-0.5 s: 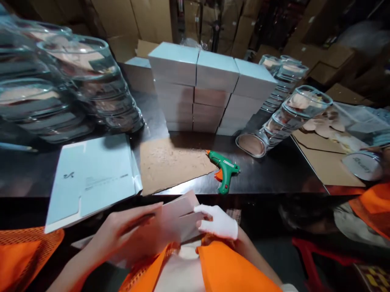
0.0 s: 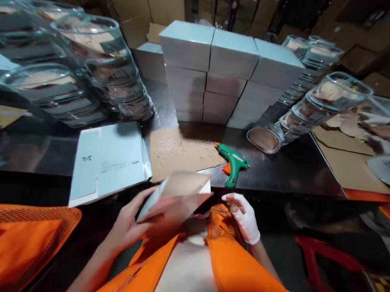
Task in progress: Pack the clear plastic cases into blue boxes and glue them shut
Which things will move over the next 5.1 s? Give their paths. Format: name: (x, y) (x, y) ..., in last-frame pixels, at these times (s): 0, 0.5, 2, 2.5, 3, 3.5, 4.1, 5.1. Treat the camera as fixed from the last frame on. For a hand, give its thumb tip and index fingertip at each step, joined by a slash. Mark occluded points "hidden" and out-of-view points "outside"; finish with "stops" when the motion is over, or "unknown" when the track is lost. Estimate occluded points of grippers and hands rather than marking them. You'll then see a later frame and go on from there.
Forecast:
light blue cardboard box: (175, 203) (200, 193) (199, 192) (198, 194) (195, 193) (199, 196) (193, 202) (193, 189)
green hot glue gun: (233, 161) (233, 161) hidden (220, 189) (233, 156) stops
left hand: (165, 210)/(165, 189) (188, 215)/(184, 201) (195, 182)/(193, 177) (194, 186)/(191, 180) (183, 183)/(180, 177) (186, 187)/(184, 180) (175, 184)/(182, 185) (183, 214)/(172, 170)
right hand: (225, 208)/(219, 195) (217, 192)/(212, 181) unknown

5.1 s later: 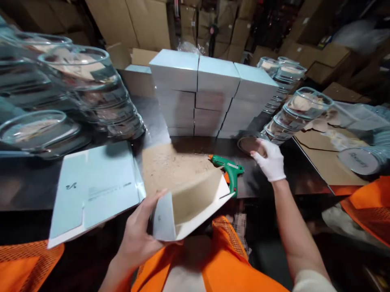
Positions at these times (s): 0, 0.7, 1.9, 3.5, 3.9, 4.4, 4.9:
light blue cardboard box: (190, 208) (207, 215) (202, 206) (195, 212) (193, 213) (193, 214) (197, 216)
green hot glue gun: (228, 170) (228, 170) (228, 170) (217, 210) (218, 198) (226, 170) (228, 169)
clear oval plastic case: (251, 146) (268, 176) (199, 206) hidden hidden hidden hidden
left hand: (182, 237)/(167, 192) (193, 262)/(197, 199) (187, 235)/(189, 213) (193, 203)/(191, 196) (190, 203)/(188, 197) (180, 204)/(178, 198) (181, 203)/(178, 195)
right hand: (247, 153)/(251, 144) (285, 162)/(279, 145) (223, 207)/(218, 190) (211, 220)/(216, 218) (215, 209)/(218, 210) (228, 169)/(223, 181) (213, 179)/(206, 177)

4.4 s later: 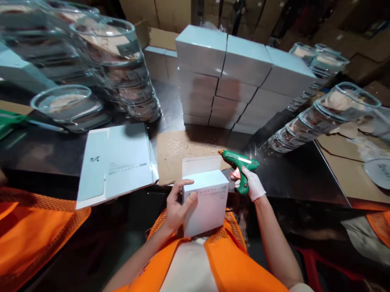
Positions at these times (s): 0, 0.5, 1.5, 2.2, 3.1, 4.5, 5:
light blue cardboard box: (205, 203) (209, 205) (203, 193) (302, 44) stops
light blue cardboard box: (116, 164) (116, 164) (116, 164) (116, 164) (112, 161) (174, 212) (208, 184)
left hand: (193, 191)/(191, 185) (195, 191)/(192, 183) (176, 164)/(177, 163) (167, 185)/(156, 168) (85, 152)/(73, 152) (168, 219)/(167, 197) (193, 214)/(187, 186)
right hand: (242, 164)/(234, 175) (228, 172)/(220, 169) (224, 207)/(220, 210) (298, 67)/(335, 31) (247, 184)/(245, 177) unknown

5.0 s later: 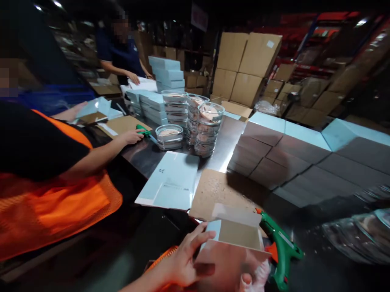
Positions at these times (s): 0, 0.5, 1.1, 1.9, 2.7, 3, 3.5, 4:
light blue cardboard box: (232, 247) (225, 270) (216, 263) (226, 272) (220, 266) (218, 268) (222, 272) (215, 278)
green hot glue gun: (280, 242) (280, 242) (276, 245) hidden (288, 263) (273, 234) stops
left hand: (207, 278)/(211, 235) (208, 289)/(210, 264) (212, 253)/(211, 243) (227, 252)/(225, 241) (218, 245)/(215, 234) (216, 245)/(212, 236) (216, 247)/(211, 227) (213, 243)/(211, 242)

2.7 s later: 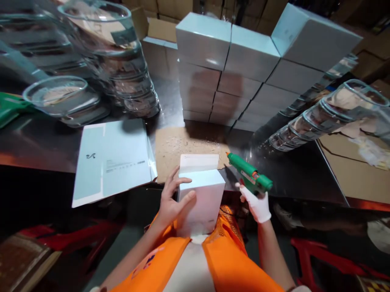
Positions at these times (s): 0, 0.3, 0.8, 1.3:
light blue cardboard box: (201, 200) (199, 202) (203, 203) (198, 210)
green hot glue gun: (249, 174) (237, 158) stops
right hand: (237, 182)/(238, 183) (240, 157)/(237, 168) (221, 179)/(216, 175) (211, 196)/(202, 192)

